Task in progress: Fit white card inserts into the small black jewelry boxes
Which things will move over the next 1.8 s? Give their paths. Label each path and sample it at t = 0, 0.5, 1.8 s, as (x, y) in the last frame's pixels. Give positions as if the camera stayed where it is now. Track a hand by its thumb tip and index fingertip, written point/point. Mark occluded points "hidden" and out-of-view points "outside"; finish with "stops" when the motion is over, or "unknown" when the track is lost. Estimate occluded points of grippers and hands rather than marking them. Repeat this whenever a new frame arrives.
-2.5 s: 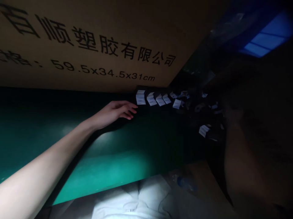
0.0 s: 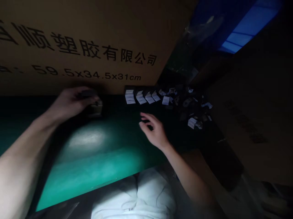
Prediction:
small black jewelry box: (93, 105) hidden (85, 104)
small black jewelry box: hidden (208, 118) (101, 108)
right hand: (142, 123)/(141, 113) (210, 118)/(210, 117) (111, 103)/(98, 96)

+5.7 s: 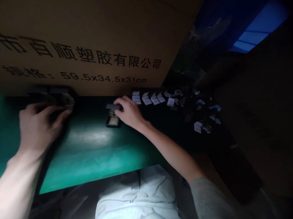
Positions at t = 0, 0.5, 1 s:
small black jewelry box: (113, 116) (81, 100) (81, 100)
left hand: (70, 111)/(65, 107) (74, 112)/(74, 106) (75, 113)/(74, 109)
right hand: (116, 109)/(113, 107) (98, 109)/(95, 100) (199, 112)/(198, 108)

